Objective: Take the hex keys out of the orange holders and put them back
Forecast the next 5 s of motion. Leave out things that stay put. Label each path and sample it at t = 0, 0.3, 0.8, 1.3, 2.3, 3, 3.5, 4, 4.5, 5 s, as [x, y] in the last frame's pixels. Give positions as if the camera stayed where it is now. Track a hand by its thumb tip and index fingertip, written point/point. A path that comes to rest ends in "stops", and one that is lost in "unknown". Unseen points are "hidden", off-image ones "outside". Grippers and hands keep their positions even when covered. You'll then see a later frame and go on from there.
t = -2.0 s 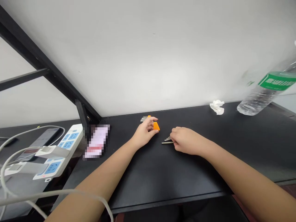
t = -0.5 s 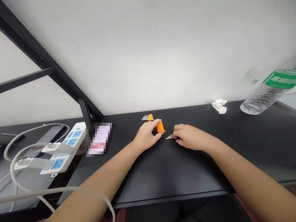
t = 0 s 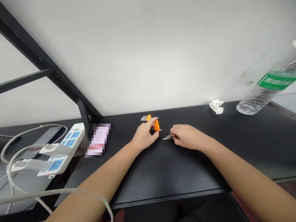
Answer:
orange hex key holder: [157, 126] [158, 127] [161, 130] [157, 128] [160, 130] [159, 129] [160, 131] [162, 132] [159, 129] [159, 129]
metal hex key: [169, 138] [167, 128] [164, 131] hidden hidden hidden hidden hidden hidden hidden
metal hex key: hidden [171, 136] [171, 136] [170, 136] [166, 129] hidden hidden hidden hidden hidden
metal hex key: hidden hidden hidden hidden [170, 134] [173, 135] [166, 129] [167, 131] hidden hidden
left hand: [157, 132]/[159, 119] [158, 133]/[160, 120] [161, 134]/[164, 125] [158, 133]/[160, 122] [161, 135]/[162, 126] [160, 133]/[161, 124] [162, 135]/[163, 125] [164, 135]/[165, 126] [161, 134]/[161, 124] [160, 134]/[161, 124]
right hand: [177, 136]/[177, 139] [175, 129]/[173, 132] [170, 134]/[166, 136] [178, 136]/[179, 140] [172, 131]/[168, 134] [179, 135]/[180, 138] [173, 130]/[169, 132] [167, 130]/[166, 132] [180, 131]/[179, 134] [178, 132]/[179, 136]

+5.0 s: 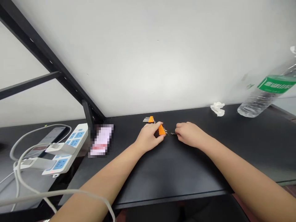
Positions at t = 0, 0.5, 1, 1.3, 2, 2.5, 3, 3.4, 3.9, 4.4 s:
orange hex key holder: [161, 131] [164, 133] [164, 133] [166, 134] [162, 129] [163, 132] [164, 131] [164, 132] [165, 135] [166, 134]
thin metal hex key: [174, 134] [169, 129] [168, 130] [169, 130] hidden hidden hidden hidden hidden hidden
thin metal hex key: hidden hidden hidden hidden [175, 135] [175, 133] [169, 127] [169, 127] [169, 128] [171, 128]
right hand: [180, 134]/[181, 138] [176, 131]/[174, 133] [175, 132]/[172, 136] [170, 128]/[169, 129] [181, 135]/[180, 138] [180, 136]/[180, 138] [176, 128]/[171, 130] [176, 128]/[171, 130] [178, 128]/[172, 132] [179, 128]/[172, 131]

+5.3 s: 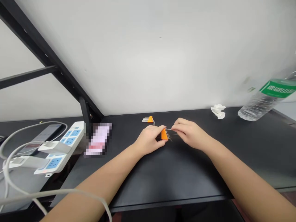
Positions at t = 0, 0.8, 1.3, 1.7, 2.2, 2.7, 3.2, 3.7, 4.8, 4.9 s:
orange hex key holder: [164, 134] [165, 136] [170, 144] [165, 135] [164, 132] [164, 133] [165, 135] [166, 137] hidden hidden
orange hex key holder: [151, 119] [151, 119] [151, 119] [151, 119] [151, 119] [151, 119] [151, 119] [151, 119] [155, 130] [156, 131]
bunch of silver hex keys: [147, 119] [147, 119] [147, 119] [147, 119] [147, 119] [147, 119] [147, 119] [147, 119] [152, 130] [153, 132]
tiny metal hex key: [173, 134] hidden hidden [176, 134] [176, 135] [169, 128] [169, 131] hidden hidden hidden
left hand: [165, 139]/[166, 128] [167, 140]/[168, 129] [172, 146]/[174, 135] [167, 139]/[169, 129] [165, 137]/[166, 124] [165, 137]/[166, 127] [165, 139]/[167, 129] [167, 141]/[169, 130] [156, 132]/[156, 127] [157, 134]/[157, 129]
right hand: [176, 130]/[171, 133] [174, 131]/[171, 133] [169, 138]/[171, 137] [179, 132]/[180, 133] [183, 137]/[183, 138] [176, 128]/[171, 131] [176, 131]/[170, 134] [166, 131]/[166, 133] stops

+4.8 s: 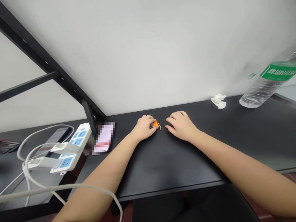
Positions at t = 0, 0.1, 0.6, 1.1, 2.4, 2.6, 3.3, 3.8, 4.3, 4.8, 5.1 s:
orange hex key holder: [156, 125] [158, 126] [161, 130] [163, 131] [162, 130] stops
bunch of silver hex keys: [153, 125] [154, 127] [158, 131] [161, 131] [166, 130] [166, 129] [170, 126] [171, 126] [169, 133] [167, 136] [167, 136]
left hand: [158, 127]/[158, 122] [159, 129]/[159, 124] [164, 135]/[160, 131] [165, 134]/[162, 132] [163, 134]/[162, 131] [163, 134]/[161, 131] [160, 133]/[160, 129] [159, 133]/[159, 129] [161, 133]/[161, 127] [162, 133]/[162, 129] [161, 134]/[162, 129]
right hand: [168, 125]/[168, 123] [169, 126]/[168, 124] [165, 128]/[164, 125] [168, 127]/[168, 129] [166, 133]/[165, 122] [169, 133]/[164, 124] [176, 124]/[171, 121] [175, 128]/[172, 126] [173, 129]/[171, 126] [167, 128]/[163, 129] [169, 129]/[163, 130]

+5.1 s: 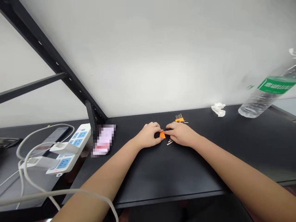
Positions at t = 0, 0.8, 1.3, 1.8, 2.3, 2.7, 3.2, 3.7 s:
bunch of silver hex keys: [170, 142] [170, 142] [170, 142] [170, 142] [170, 142] [170, 142] [179, 137] [179, 132]
small silver hex key: [164, 131] [164, 131] [164, 130] [167, 130] [173, 129] [177, 131] hidden hidden
right hand: [171, 134]/[164, 135] [171, 135]/[164, 135] [171, 135]/[166, 135] [177, 132]/[171, 135] [177, 130]/[175, 130] [182, 128]/[180, 133] [178, 139]/[178, 136] [179, 134]/[179, 135]

